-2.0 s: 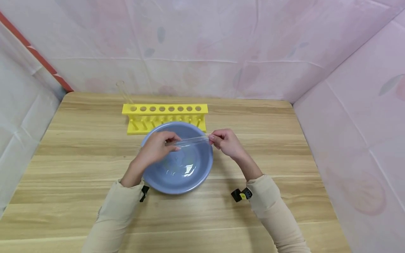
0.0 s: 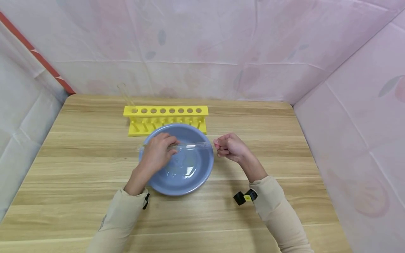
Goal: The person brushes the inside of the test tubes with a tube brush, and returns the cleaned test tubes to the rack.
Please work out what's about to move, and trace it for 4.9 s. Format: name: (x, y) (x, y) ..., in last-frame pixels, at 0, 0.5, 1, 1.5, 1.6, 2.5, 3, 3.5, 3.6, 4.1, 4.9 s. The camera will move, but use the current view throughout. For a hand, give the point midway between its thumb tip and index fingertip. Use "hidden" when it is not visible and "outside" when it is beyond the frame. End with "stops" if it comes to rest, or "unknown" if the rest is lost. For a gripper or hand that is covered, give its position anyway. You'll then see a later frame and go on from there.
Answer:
clear glass test tube: (175, 148) (171, 147) (167, 148) (166, 148) (166, 148) (163, 150) (161, 150) (158, 151) (158, 151) (156, 151) (154, 152)
wire-handled test tube brush: (183, 147) (186, 145) (188, 145) (191, 147) (193, 146) (199, 145) (201, 148) (204, 147) (205, 147) (206, 146) (208, 149)
left hand: (184, 149) (181, 150) (177, 152) (177, 151) (177, 151) (174, 153) (174, 153) (171, 154) (170, 154) (168, 155) (165, 156)
right hand: (222, 146) (223, 145) (226, 144) (230, 146) (231, 146) (239, 145) (242, 149) (244, 147) (244, 147) (246, 147) (248, 150)

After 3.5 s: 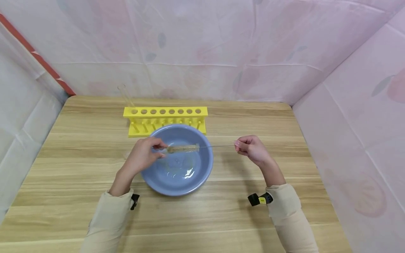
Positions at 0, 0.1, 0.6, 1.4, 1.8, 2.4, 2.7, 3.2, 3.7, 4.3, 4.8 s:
clear glass test tube: (158, 151) (158, 151) (156, 152) (154, 153) (150, 153) (149, 153) (149, 154) (146, 154) stops
wire-handled test tube brush: (204, 147) (204, 147) (206, 147) (208, 149) (210, 149) (214, 151) (214, 151) (216, 150) stops
left hand: (171, 154) (169, 155) (168, 156) (165, 156) (163, 158) (162, 158) (162, 158) (158, 158) stops
right hand: (243, 147) (243, 147) (245, 147) (247, 150) (250, 149) (253, 154) (253, 153) (255, 150) (258, 153) stops

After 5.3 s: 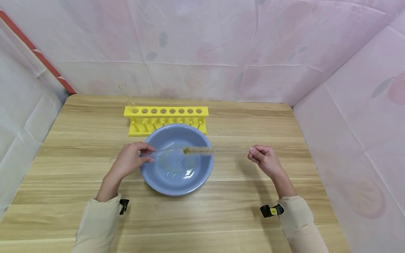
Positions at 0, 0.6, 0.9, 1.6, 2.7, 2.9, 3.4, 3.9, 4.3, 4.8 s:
clear glass test tube: (146, 154) (147, 153) (154, 151) (173, 149) (174, 149) (173, 150) (163, 148) (162, 150) (158, 151) (155, 152)
wire-handled test tube brush: (218, 151) (214, 148) (200, 147) (179, 149) (182, 149) (182, 148) (190, 145) (193, 148) (195, 147) (198, 148)
left hand: (158, 158) (160, 157) (166, 155) (184, 152) (182, 154) (181, 154) (174, 153) (172, 155) (170, 154) (167, 155)
right hand: (258, 155) (251, 151) (237, 147) (214, 147) (218, 147) (218, 147) (225, 146) (229, 146) (233, 147) (238, 146)

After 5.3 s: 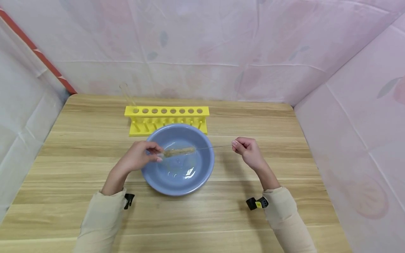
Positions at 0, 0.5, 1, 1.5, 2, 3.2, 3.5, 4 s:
clear glass test tube: (154, 155) (153, 154) (150, 156) (148, 155) (145, 156) (134, 138) (131, 122) (138, 99)
wire-handled test tube brush: (201, 149) (205, 148) (209, 148) (210, 149) (211, 146) (212, 147) (202, 153) (200, 153)
left hand: (166, 158) (165, 157) (163, 158) (162, 159) (159, 158) (140, 139) (141, 120) (144, 92)
right hand: (240, 147) (245, 147) (247, 146) (250, 147) (251, 143) (249, 146) (236, 149) (233, 149)

